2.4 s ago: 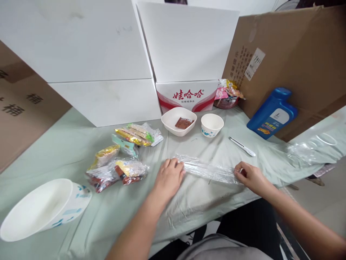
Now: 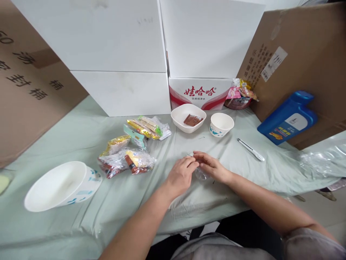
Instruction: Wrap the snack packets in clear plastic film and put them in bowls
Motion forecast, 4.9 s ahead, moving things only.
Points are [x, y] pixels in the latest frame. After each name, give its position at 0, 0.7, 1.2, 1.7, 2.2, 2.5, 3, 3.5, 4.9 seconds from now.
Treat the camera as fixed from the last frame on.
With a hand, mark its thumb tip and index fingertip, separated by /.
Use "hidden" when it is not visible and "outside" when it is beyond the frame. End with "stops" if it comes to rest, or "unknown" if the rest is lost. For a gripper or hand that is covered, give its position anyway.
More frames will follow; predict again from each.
clear plastic film sheet: [198, 168] [204, 179] [202, 170] [202, 168] [203, 160] [215, 120] hidden hidden hidden
green-edged cracker stick packet: [150, 125] [150, 125] [150, 125] [150, 125] [150, 125] [150, 125] [150, 125] [154, 123] [203, 155]
clear plastic film sheet: hidden hidden hidden hidden hidden hidden hidden [155, 126] [203, 154]
white utility knife: [251, 149] [251, 149] [251, 149] [251, 149] [251, 149] [251, 149] [251, 149] [251, 149] [230, 155]
left hand: [190, 169]/[199, 168] [199, 179]/[201, 177] [190, 174]/[199, 179] [196, 175]/[202, 176] [190, 168]/[192, 170] [191, 171]/[193, 169] [193, 173]/[193, 169] [194, 175]/[194, 167] [192, 171]/[199, 161]
right hand: [199, 164]/[192, 156] [212, 200]/[205, 192] [205, 163]/[203, 165] [203, 156]/[204, 157] [211, 162]/[204, 164] [219, 122]/[217, 122] [201, 114]/[203, 113] [160, 127]/[158, 118] [237, 157]/[230, 153]

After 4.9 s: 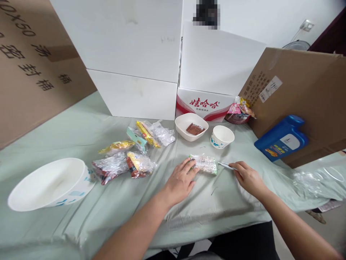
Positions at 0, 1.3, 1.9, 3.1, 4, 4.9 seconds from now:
green-edged cracker stick packet: [204, 164] [200, 170] [203, 174] [204, 184] [198, 180] [183, 124]
clear plastic film sheet: [204, 163] [207, 167] [198, 174] [201, 183] [196, 189] [204, 183]
white utility knife: [229, 167] hidden [244, 171] stops
left hand: [192, 180]/[200, 170] [177, 163]/[177, 161] [185, 164]/[188, 165] [205, 235]/[200, 229] [187, 206]/[185, 168] [191, 210]/[185, 170]
right hand: [236, 169]/[229, 165] [235, 170]/[236, 173] [223, 172]/[219, 172] [209, 140]/[207, 140] [207, 190]/[196, 174] [182, 124]/[187, 122]

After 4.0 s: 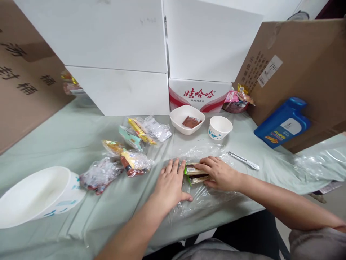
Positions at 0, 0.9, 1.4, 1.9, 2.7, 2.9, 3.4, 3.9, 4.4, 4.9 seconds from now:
green-edged cracker stick packet: [197, 173] [178, 118] [182, 122] stops
clear plastic film sheet: [196, 182] [203, 175] [193, 175] [203, 175] [202, 176] [201, 173] [195, 171] [199, 173] [203, 171] [199, 168]
left hand: [188, 198]/[184, 162] [192, 202]/[183, 164] [188, 193]/[181, 163] [196, 225]/[193, 202] [175, 168]/[177, 168] [172, 165]/[172, 167] [170, 164]/[169, 166] [192, 189]/[194, 173] [174, 182]/[178, 185] [170, 161]/[171, 162]
right hand: [206, 182]/[194, 167] [177, 117]/[183, 115] [198, 179]/[191, 163] [243, 200]/[234, 196] [231, 173]/[229, 163] [229, 168]/[227, 160] [214, 174]/[209, 166] [210, 190]/[207, 163] [235, 190]/[228, 188] [226, 175]/[218, 163]

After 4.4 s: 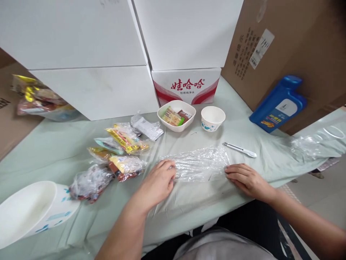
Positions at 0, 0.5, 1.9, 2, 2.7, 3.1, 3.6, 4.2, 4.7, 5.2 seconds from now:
clear plastic film sheet: [198, 165] [194, 163] [212, 189] [202, 170] [194, 161] [200, 163] [201, 167] [192, 158] [204, 120] hidden
left hand: [170, 180]/[174, 183] [164, 160]/[165, 160] [199, 190]/[210, 179] [203, 198]/[213, 183] [200, 195]/[210, 181] [199, 189]/[203, 182] [191, 176]/[201, 170] [189, 172]/[195, 167] [186, 169]/[190, 166] [190, 175]/[190, 170]
right hand: [233, 181]/[225, 179] [221, 167]/[213, 156] [231, 197]/[226, 200] [221, 174]/[213, 173] [205, 187]/[196, 173] [213, 178]/[203, 176] [210, 178]/[205, 178] [196, 173]/[190, 158] [205, 112]/[204, 113] [156, 138]/[147, 131]

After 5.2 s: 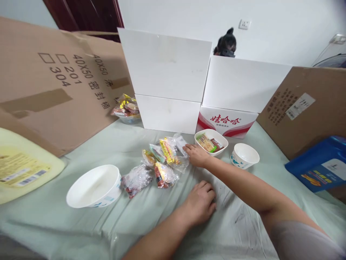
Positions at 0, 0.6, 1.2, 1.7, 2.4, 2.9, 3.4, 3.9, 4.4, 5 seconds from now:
white snack packet: [182, 145] [207, 174] [213, 175] [214, 177] [217, 179] [215, 186] [216, 186] [209, 186] [219, 158] [215, 136]
clear plastic film sheet: [181, 147] [205, 172] [212, 175] [214, 177] [217, 179] [212, 192] [225, 203] [217, 204] [214, 188] [213, 185]
white utility knife: [279, 198] [279, 198] [279, 198] [257, 188] [275, 196] [300, 208] stops
left hand: [216, 206]/[216, 201] [197, 181]/[197, 177] [213, 199]/[223, 188] [215, 204]/[223, 191] [204, 186]/[206, 184] [214, 224]/[218, 231] [220, 238]/[212, 229] [234, 256]/[212, 242] [214, 235]/[212, 237] [215, 250]/[213, 233]
right hand: [189, 157]/[182, 148] [229, 192]/[221, 192] [228, 194]/[219, 187] [255, 188]/[249, 181] [269, 192]/[265, 189] [227, 212]/[215, 205] [251, 202]/[250, 202] [215, 199]/[210, 175] [228, 162]/[222, 156] [214, 149]/[212, 147]

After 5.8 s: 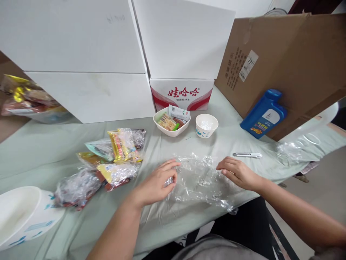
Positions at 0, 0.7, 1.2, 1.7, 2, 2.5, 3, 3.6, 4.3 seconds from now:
clear plastic film sheet: [199, 181] [190, 168] [191, 171] [188, 164] [187, 163] [198, 163] [196, 168] [196, 165] [204, 167]
left hand: [171, 184]/[174, 187] [169, 177]/[170, 180] [171, 181]/[169, 187] [165, 163]/[163, 160] [162, 160]/[160, 156] [178, 185]/[180, 180] [173, 188]/[174, 192] [168, 164]/[168, 165] [176, 171]/[177, 171]
right hand: [222, 173]/[215, 173] [226, 219]/[211, 190] [227, 192]/[218, 190] [212, 148]/[212, 148] [210, 150]/[212, 146] [224, 146]/[224, 143] [227, 176]/[220, 176] [223, 156]/[222, 157] [230, 160]/[231, 163]

